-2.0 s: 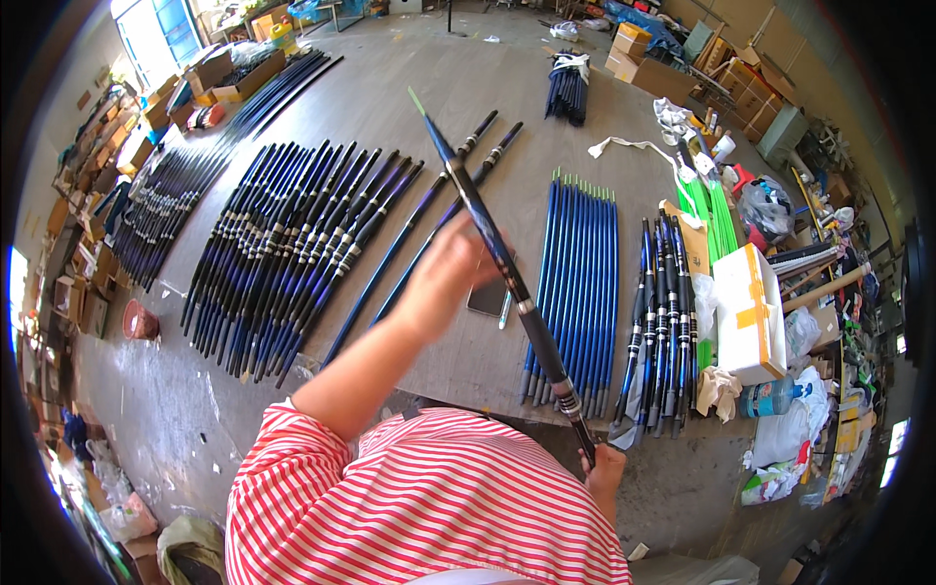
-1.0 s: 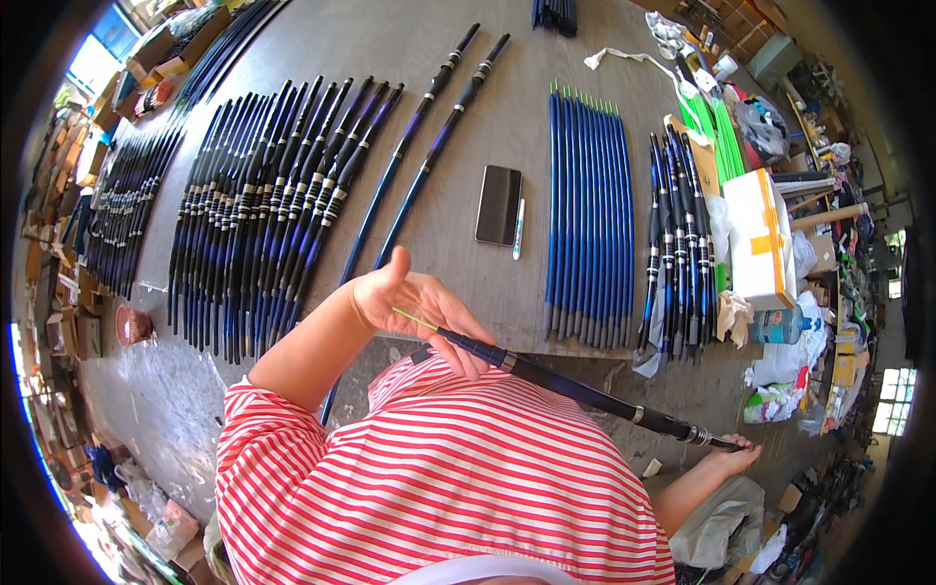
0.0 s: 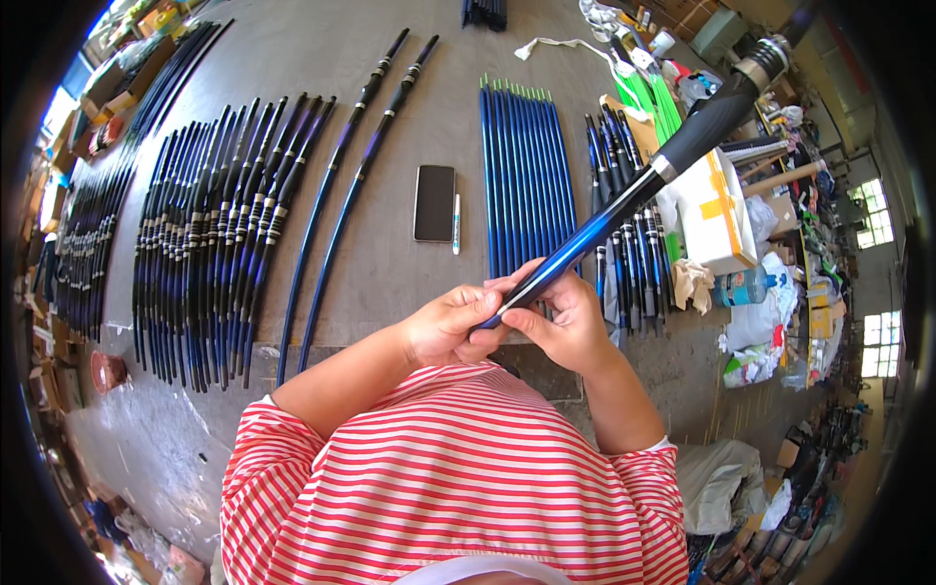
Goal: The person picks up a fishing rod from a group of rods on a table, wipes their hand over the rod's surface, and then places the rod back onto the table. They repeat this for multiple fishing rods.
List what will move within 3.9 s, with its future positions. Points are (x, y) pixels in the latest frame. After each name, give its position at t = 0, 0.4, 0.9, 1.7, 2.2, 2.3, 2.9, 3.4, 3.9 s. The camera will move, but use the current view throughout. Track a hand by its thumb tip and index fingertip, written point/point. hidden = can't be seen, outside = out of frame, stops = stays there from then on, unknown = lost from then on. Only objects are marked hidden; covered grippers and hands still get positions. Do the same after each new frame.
blue telescopic fishing rod with black grip: (629, 202) (612, 209) (530, 212) (490, 239) (370, 200) (350, 190) (358, 179) (363, 168) (363, 168)
blue telescopic fishing rod with black grip: (358, 183) (358, 183) (358, 183) (358, 183) (358, 183) (347, 182) (344, 174) (348, 164) (348, 164)
left hand: (491, 288)/(526, 315) (469, 306)/(473, 340) (340, 401)/(330, 407) (418, 435)/(435, 453) (331, 356)/(322, 376) (315, 330)/(306, 349) (305, 316)/(293, 316) (347, 305)/(340, 298) (362, 345)/(354, 341)
right hand: (507, 313)/(512, 277) (564, 255)/(569, 227) (615, 148)/(608, 151) (494, 185)/(510, 218) (479, 241)/(452, 246) (490, 271)/(467, 277) (554, 366)/(538, 364) (603, 341)/(607, 340) (647, 293)/(651, 294)

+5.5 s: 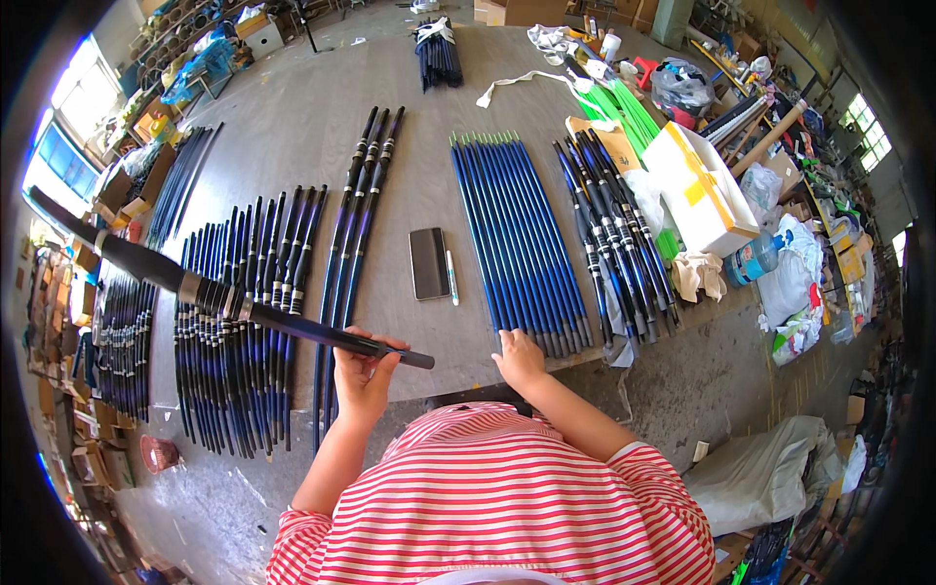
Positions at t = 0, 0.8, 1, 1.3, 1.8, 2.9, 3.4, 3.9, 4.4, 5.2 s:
black rod handle section with silver bands: (219, 297) (194, 308) (192, 296) (168, 259) (133, 250) (125, 230) (130, 218) (155, 182) (492, 249) (501, 342)
blue rod section with green tip: (475, 249) (476, 237) (508, 179) (524, 204) (444, 344) (450, 335) (447, 333) (439, 324) (405, 308) (340, 278)
left hand: (396, 357)/(370, 335) (339, 354)/(316, 335) (333, 341)/(311, 322) (296, 289)/(278, 276) (210, 247)/(211, 250) (241, 252)/(234, 253) (255, 251)/(246, 251) (316, 270)/(295, 249) (540, 367)/(539, 343) (270, 259)/(311, 255)
right hand: (495, 353)/(504, 338) (504, 330)/(500, 351) (550, 344)/(533, 362) (596, 376)/(586, 393) (610, 404)/(614, 423) (618, 383)/(629, 402) (621, 390)/(632, 410) (605, 388)/(599, 406) (579, 341)/(549, 360) (654, 360)/(645, 381)

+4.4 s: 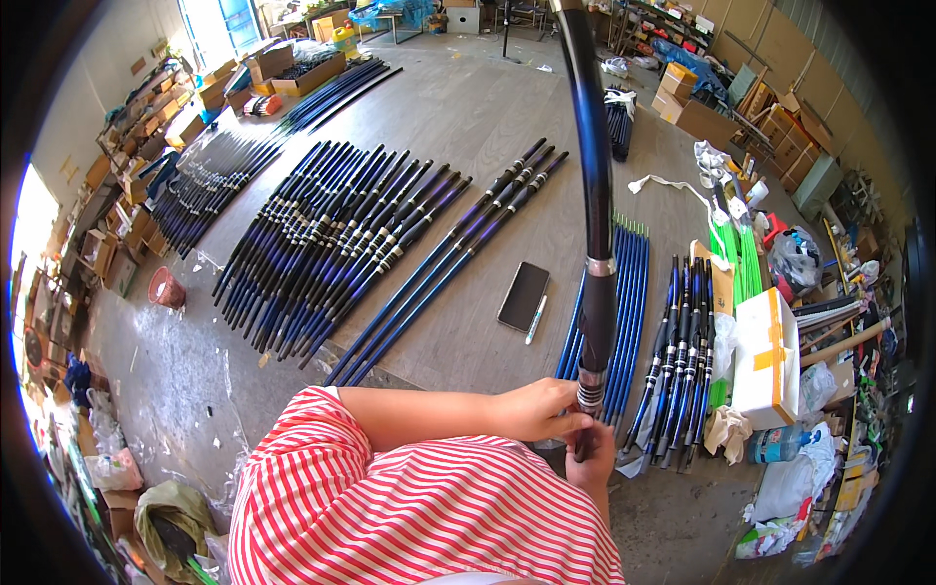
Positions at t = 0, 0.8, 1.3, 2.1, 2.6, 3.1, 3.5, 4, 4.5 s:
black rod handle section with silver bands: (597, 314) (561, 398) (570, 453) (622, 472) (763, 396) (788, 346) (754, 309) (660, 250) (609, 232)
blue rod section with green tip: (491, 321) (459, 262) (438, 354) hidden hidden (557, 383) (515, 354) (465, 375) (463, 391)
left hand: (582, 429)/(591, 410) (413, 207)/(449, 227) (386, 249)/(431, 327) (485, 392)/(482, 409) (536, 385)/(538, 412) (455, 384)/(432, 395) (395, 375)/(388, 361) (442, 413)/(418, 407) (419, 436)/(419, 461)
right hand: (615, 429)/(581, 431) (657, 481)/(639, 495) (722, 508)/(704, 522) (789, 530)/(787, 513) (558, 413)/(584, 371) (703, 360)/(707, 354) (689, 319)/(689, 319) (600, 269)/(596, 287) (552, 271)/(547, 295)

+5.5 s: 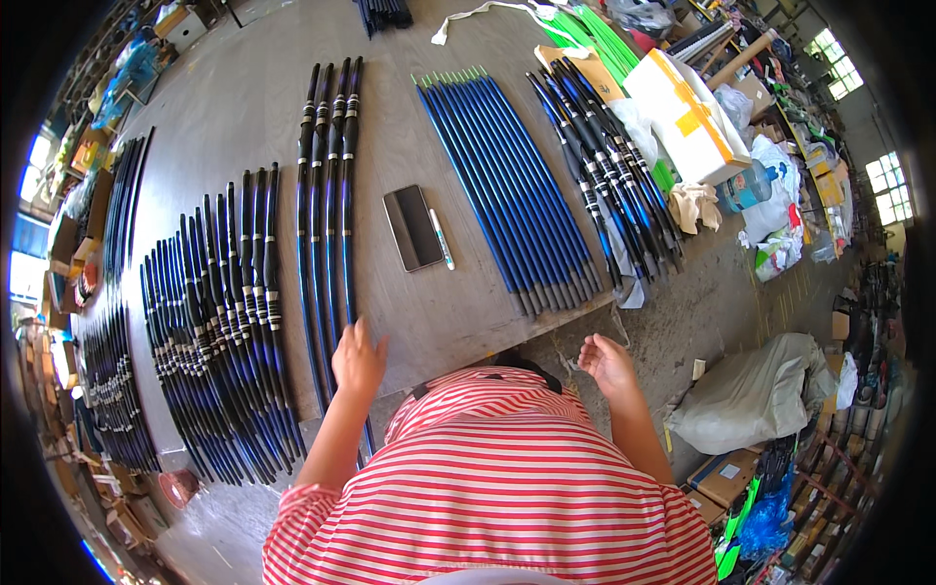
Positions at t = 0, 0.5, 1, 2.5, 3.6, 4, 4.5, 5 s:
blue rod section with green tip: (351, 300) (348, 490) stops
black rod handle section with silver bands: hidden (615, 168) (640, 176) (399, 108) (74, 257) (62, 262) (58, 247) (66, 227)
blue rod section with green tip: (547, 175) (547, 175) (547, 175) (544, 180) (446, 293) (448, 296) (442, 291) (435, 285)
black smartphone: (414, 228) (432, 211) (439, 208) stops
white marker pen: (442, 238) (467, 222) stops
left hand: (388, 339)/(363, 317) (464, 259)/(438, 219) (432, 297)/(419, 270) (426, 357)/(451, 347) (163, 274)/(168, 260) (165, 269)/(171, 257) (200, 264)/(198, 255) (228, 258)/(217, 246)
right hand: (597, 336)/(588, 342) (619, 365)/(611, 369) (651, 256)/(663, 246) (570, 262)/(582, 250) (626, 334)/(636, 355) (617, 334)/(628, 354) stops

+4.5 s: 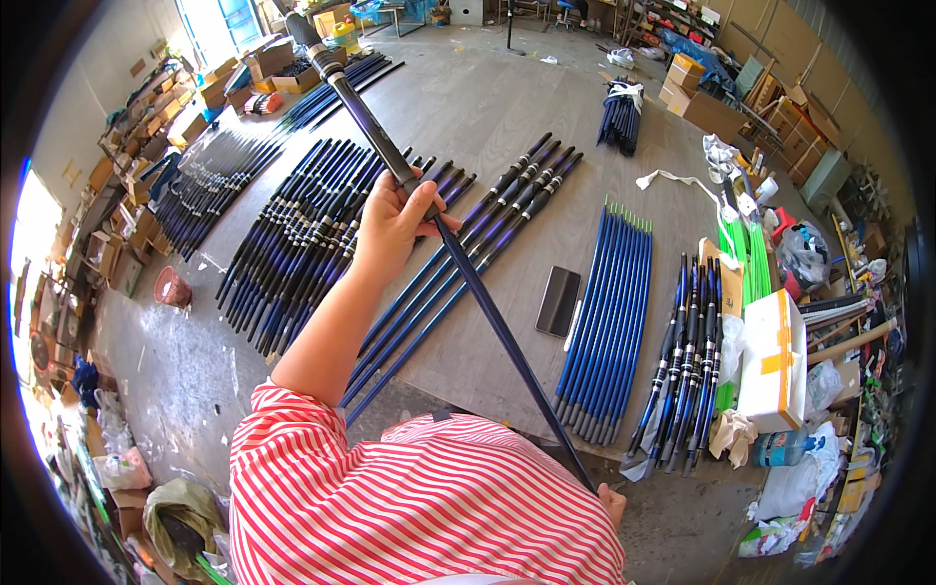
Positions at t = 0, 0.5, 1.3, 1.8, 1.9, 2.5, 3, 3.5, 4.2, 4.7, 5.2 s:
black rod handle section with silver bands: (325, 63) (343, 60) (581, 254) (573, 362) (581, 384) (599, 469) (676, 457) (784, 379) (735, 286) (647, 255) (643, 236)
blue rod section with green tip: (515, 354) (515, 345) outside (476, 182) (472, 216) (450, 362) hidden hidden (575, 376) (533, 402) (575, 412)
left hand: (428, 181)/(424, 176) (450, 195)/(442, 184) (602, 417)/(621, 367) (458, 180)/(498, 176) (434, 165)/(482, 168) (453, 347)/(464, 364) (508, 395)/(501, 423) (561, 400)/(554, 431) (372, 410)/(362, 415) (441, 437)/(427, 408) (421, 471)/(428, 495)
right hand: (602, 483)/(594, 504) (604, 483)/(595, 505) (641, 434)/(612, 426) (637, 471)/(621, 480) (652, 480)/(638, 491) (734, 510)/(717, 525) (847, 486)/(837, 453) (562, 419)/(584, 390) (663, 310)/(665, 312) (588, 289)/(581, 298) (581, 280)/(579, 304)

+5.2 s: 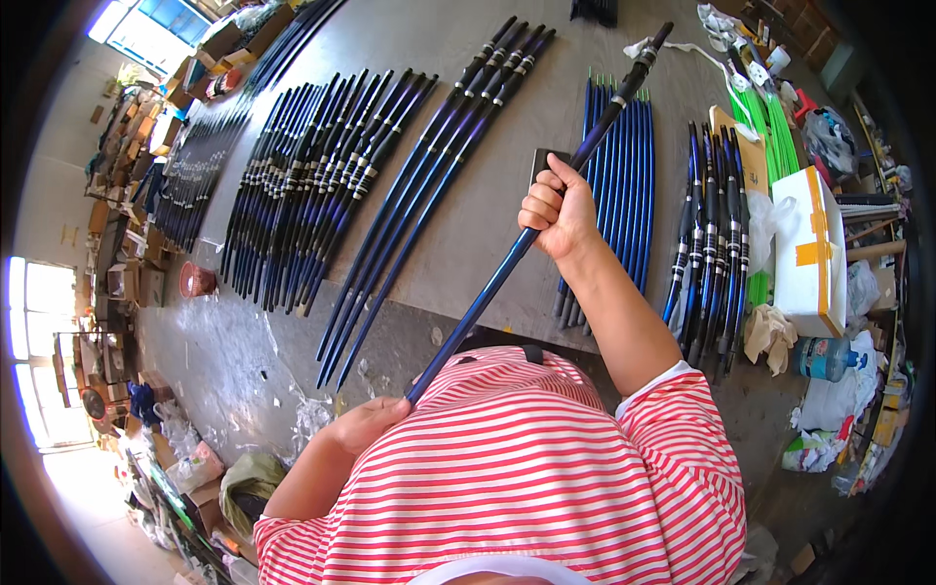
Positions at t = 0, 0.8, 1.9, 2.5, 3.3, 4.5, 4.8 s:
black rod handle section with silver bands: (622, 97) (522, 96) (538, 86) stops
blue rod section with green tip: (461, 331) (425, 248) (429, 241) stops
black rod handle section with silver bands: hidden hidden (710, 261) (721, 248) (422, 137) (224, 147) (175, 147)
blue rod section with green tip: hidden (649, 219) (649, 219) (649, 219) (649, 219) (605, 199) (478, 312)
left hand: (407, 398)/(419, 423) (415, 283)/(402, 283) (439, 298)/(425, 293) (447, 319)/(434, 314) (538, 329)/(538, 299) (368, 202)/(354, 189) (280, 156)/(277, 154)
right hand: (551, 156)/(553, 184) (608, 350)/(595, 349) (685, 341)/(704, 335) (699, 323)/(699, 322) (554, 323)/(565, 288) (643, 363)/(634, 382) (627, 398)/(627, 418)

